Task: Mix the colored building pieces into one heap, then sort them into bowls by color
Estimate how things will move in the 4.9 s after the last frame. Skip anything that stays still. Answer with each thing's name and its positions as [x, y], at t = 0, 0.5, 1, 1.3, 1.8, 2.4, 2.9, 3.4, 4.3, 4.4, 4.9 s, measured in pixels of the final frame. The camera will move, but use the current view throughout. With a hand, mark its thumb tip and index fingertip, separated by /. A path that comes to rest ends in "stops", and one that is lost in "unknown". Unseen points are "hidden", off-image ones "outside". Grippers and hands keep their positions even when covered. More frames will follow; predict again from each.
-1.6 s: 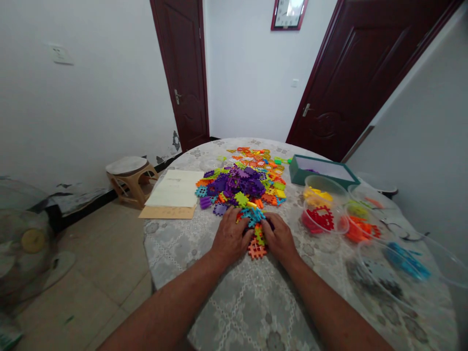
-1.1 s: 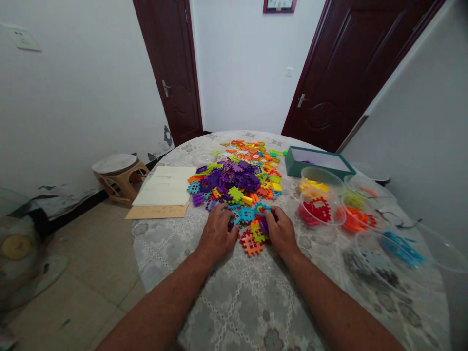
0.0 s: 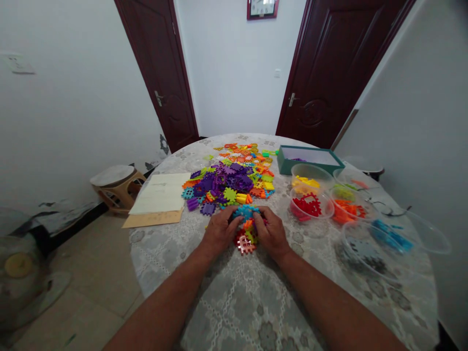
blue gear-edged pieces: [246, 212] [256, 209] [255, 209] [251, 211] [253, 213] [259, 209] [249, 217] [265, 205] [403, 232] stops
left hand: [241, 217]/[244, 211] [229, 219]/[230, 207] [227, 214]/[227, 216] [231, 211]/[235, 217] [228, 214]/[230, 211] [223, 209]/[224, 209] [240, 214]/[239, 217] [233, 210]/[229, 211] [230, 210]/[228, 213] [231, 211]/[229, 214] [233, 216]/[233, 214]
right hand: [256, 214]/[252, 211] [258, 213]/[259, 204] [257, 214]/[257, 203] [255, 214]/[255, 202] [252, 218]/[252, 205] [259, 212]/[260, 200] [254, 213]/[250, 202] [263, 208]/[265, 188] [434, 220]/[419, 208] [406, 217]/[392, 205] [262, 235]/[257, 218]

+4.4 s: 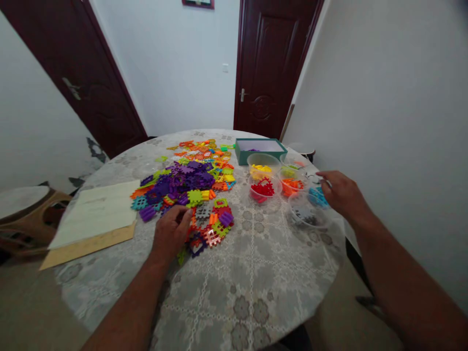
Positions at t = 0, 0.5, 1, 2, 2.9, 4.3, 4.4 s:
small purple ridged block: [226, 218] [226, 219] [238, 207] [240, 217] [254, 151] stops
lime green square pieces: [221, 228] [221, 228] [221, 228] [221, 228] [221, 228] [231, 213] [233, 212]
left hand: [191, 212]/[190, 216] [195, 216]/[195, 214] [195, 216]/[195, 215] [190, 214]/[192, 215] [182, 218]/[184, 214] [215, 215]/[216, 213] [216, 216]/[216, 215]
right hand: [321, 183]/[313, 176] [226, 226]/[219, 212] [240, 208]/[232, 203] [243, 217]/[234, 214] [234, 216]/[227, 212] [236, 209]/[235, 211] [236, 210]/[235, 212]

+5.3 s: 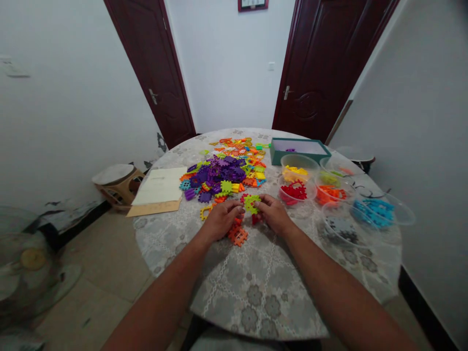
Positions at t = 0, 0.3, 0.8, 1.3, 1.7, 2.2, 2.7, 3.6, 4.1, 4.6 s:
lime green square pieces: [252, 204] [264, 202] [261, 206] [256, 210] [255, 210] [255, 210] [255, 208] [244, 212] [309, 181] [326, 175]
lime green gear-edged piece: [209, 233] [209, 233] [209, 233] [209, 233] [209, 233] [210, 232] [203, 216] [243, 213] hidden hidden
dark purple square frame: [221, 229] [221, 229] [218, 231] [196, 214] [194, 206] stops
left hand: [241, 208]/[244, 209] [215, 217]/[219, 212] [220, 238]/[222, 223] [200, 216]/[197, 215] [198, 212]/[195, 200] [214, 236]/[211, 229] [203, 223]/[202, 212] [237, 212]/[241, 194] [228, 206]/[232, 201] [194, 190]/[194, 187]
right hand: [255, 203]/[255, 201] [266, 200]/[267, 199] [262, 205]/[262, 205] [255, 208]/[256, 208] [255, 208]/[255, 209] [255, 208]/[256, 209] [255, 205]/[256, 206] [248, 213]/[244, 211] [309, 180]/[310, 182] [346, 150]/[346, 147]

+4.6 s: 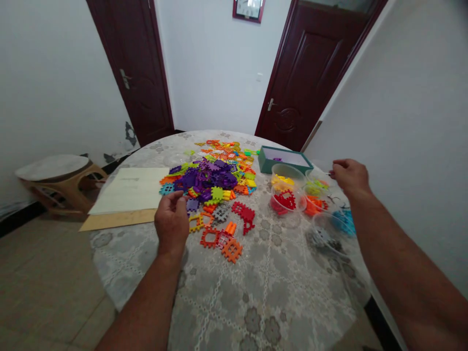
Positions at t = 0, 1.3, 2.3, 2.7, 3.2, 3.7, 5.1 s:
red gear-edged piece: [247, 214] [284, 198] hidden hidden hidden hidden hidden
red triangle piece: [247, 227] [247, 227] [248, 230] [249, 231] [243, 209] [246, 209] hidden
gray square grid piece: [222, 213] [222, 213] [222, 213] [222, 213] [222, 213] [222, 213] [232, 207]
left hand: [184, 198]/[183, 193] [171, 199]/[167, 196] [182, 201]/[181, 198] [190, 204]/[192, 201] stops
right hand: [333, 166]/[332, 163] [293, 195]/[290, 185] [254, 234]/[243, 229] [252, 233]/[250, 226] [242, 209]/[244, 209] [245, 214]/[246, 213] [238, 207]/[233, 203]

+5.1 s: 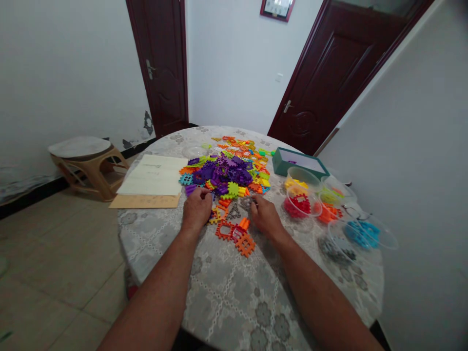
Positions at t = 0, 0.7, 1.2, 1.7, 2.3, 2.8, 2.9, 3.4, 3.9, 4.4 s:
gray square grid piece: [246, 204] [342, 226] [341, 241] hidden hidden hidden hidden hidden hidden hidden
gray triangle piece: [234, 212] [234, 212] [234, 212] [234, 212] [234, 212] [238, 207] [243, 203] [346, 233] hidden hidden
right hand: [253, 204]/[248, 200] [349, 227]/[349, 228] [367, 233]/[369, 238] [259, 218]/[246, 211] [239, 218]/[234, 206] [243, 210]/[240, 209] [249, 208]/[245, 207] [356, 231]/[349, 225] [255, 238]/[246, 229] [214, 226]/[210, 225]

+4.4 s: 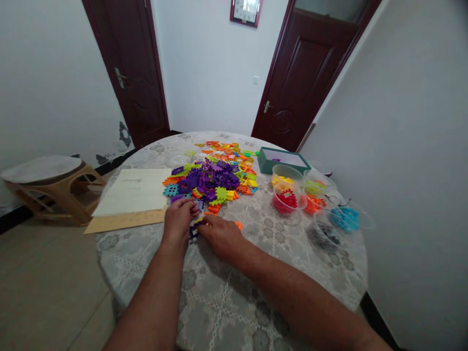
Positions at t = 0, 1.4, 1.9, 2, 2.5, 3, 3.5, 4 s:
orange square grid piece: hidden [238, 243] [251, 219] [248, 221] [249, 218] [243, 215] [243, 219] [321, 186]
red square frame: [218, 238] [218, 238] [218, 238] [218, 238] [218, 238] [234, 229] stops
yellow square frame: [207, 225] [207, 225] [221, 228] stops
left hand: [194, 204]/[194, 201] [200, 206]/[202, 204] [215, 207]/[219, 205] [214, 206]/[217, 205] [219, 211]/[222, 209] [229, 221]/[234, 214] [232, 222]/[237, 210] [210, 202]/[209, 198]
right hand: [205, 236]/[201, 235] [237, 254]/[237, 233] [251, 226]/[247, 211] [251, 230]/[245, 213] [251, 220]/[249, 213] [244, 217]/[239, 212] [244, 225]/[241, 222] [324, 191]/[322, 188]

